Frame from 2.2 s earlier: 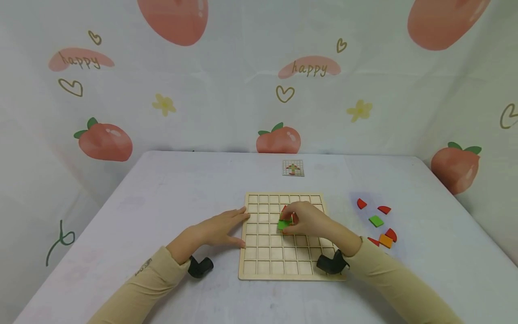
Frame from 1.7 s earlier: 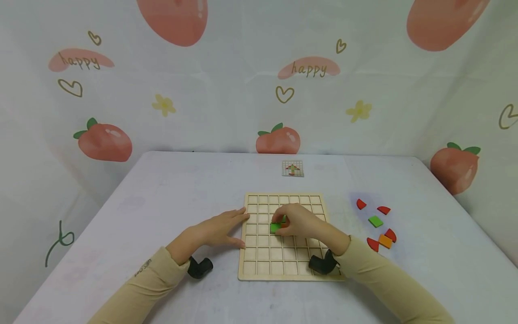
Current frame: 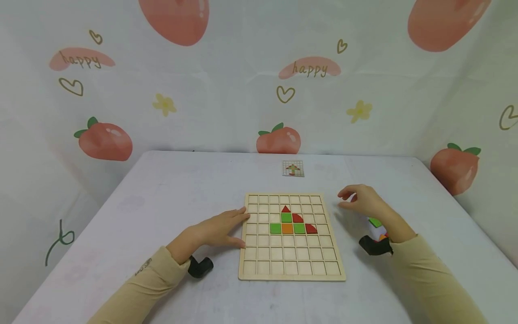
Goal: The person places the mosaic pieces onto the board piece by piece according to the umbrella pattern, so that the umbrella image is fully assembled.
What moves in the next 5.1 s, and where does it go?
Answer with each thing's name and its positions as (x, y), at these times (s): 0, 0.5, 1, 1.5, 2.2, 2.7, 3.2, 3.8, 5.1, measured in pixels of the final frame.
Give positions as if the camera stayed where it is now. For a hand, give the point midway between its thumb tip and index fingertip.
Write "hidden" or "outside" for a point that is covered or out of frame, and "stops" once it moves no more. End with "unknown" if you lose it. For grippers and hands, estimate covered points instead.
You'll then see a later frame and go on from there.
red quarter-circle tile: (361, 204) (361, 204) (361, 205) (360, 204) (357, 201) (333, 200) (304, 210) (283, 214) (275, 216)
right hand: (338, 203) (360, 206) (359, 208) (357, 207) (354, 205) (331, 204) (300, 215) (279, 220) (271, 219)

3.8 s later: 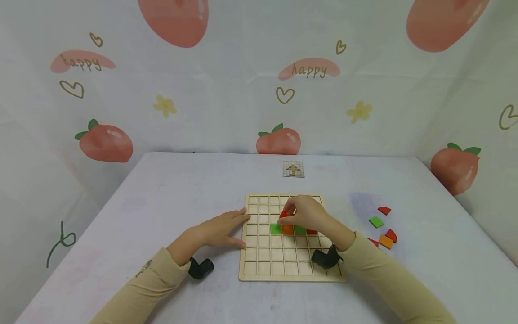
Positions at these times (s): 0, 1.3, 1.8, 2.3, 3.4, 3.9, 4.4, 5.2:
red quarter-circle tile: (384, 211) (384, 211) (384, 211) (384, 211) (384, 209) (383, 209) (383, 209) (342, 204)
right hand: (279, 221) (271, 220) (269, 221) (272, 220) (371, 206) (385, 212) (385, 213) (341, 208)

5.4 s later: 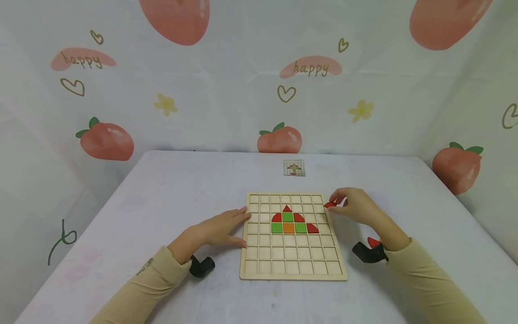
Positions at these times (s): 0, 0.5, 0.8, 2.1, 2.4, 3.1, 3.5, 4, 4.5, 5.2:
red quarter-circle tile: (330, 205) (301, 214) (284, 220) (265, 227) stops
right hand: (328, 209) (298, 218) (281, 225) (260, 232) (261, 232) (277, 223) (311, 212) (346, 209) (367, 214) (375, 224)

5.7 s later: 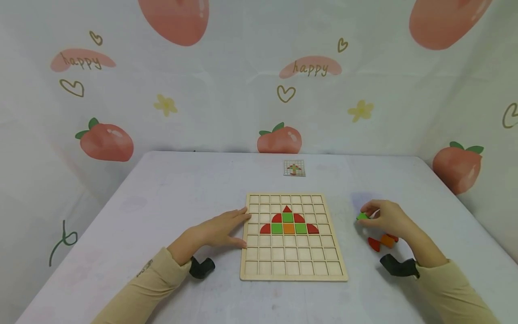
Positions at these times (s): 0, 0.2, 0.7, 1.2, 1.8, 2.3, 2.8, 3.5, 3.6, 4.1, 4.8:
green square tile: (363, 217) (351, 219) (325, 228) (303, 239) (291, 241) stops
right hand: (360, 222) (348, 224) (322, 232) (300, 243) (287, 245) (286, 245) (286, 244) (319, 222) (326, 219) (367, 226) (381, 245)

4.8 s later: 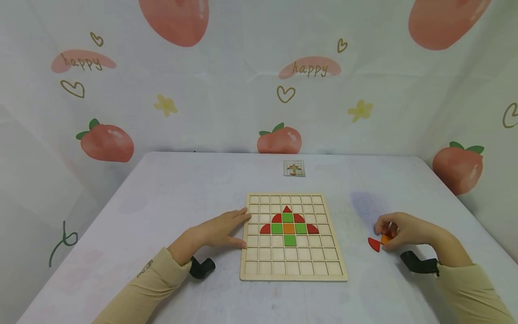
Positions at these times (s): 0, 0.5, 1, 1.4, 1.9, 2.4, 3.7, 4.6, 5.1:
orange square tile: (386, 239) (381, 236) (359, 231) (332, 238) (306, 251) (293, 253) stops
right hand: (380, 245) (379, 240) (355, 237) (327, 243) (299, 255) (288, 258) (300, 244) (364, 242) (370, 247)

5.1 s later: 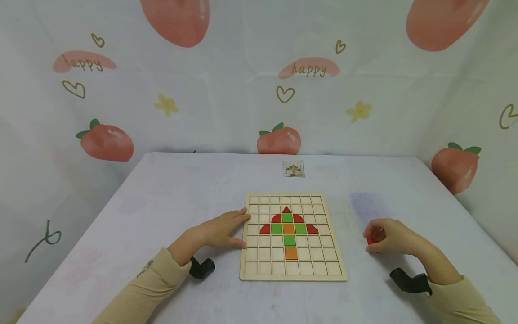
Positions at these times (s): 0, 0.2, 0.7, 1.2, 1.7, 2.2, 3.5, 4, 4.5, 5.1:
red quarter-circle tile: (372, 242) (372, 242) (369, 240) (342, 241) (312, 257) (298, 267) (292, 268) stops
right hand: (368, 248) (368, 248) (366, 246) (338, 246) (307, 261) (291, 272) (286, 273) (286, 272) (314, 243) (375, 222)

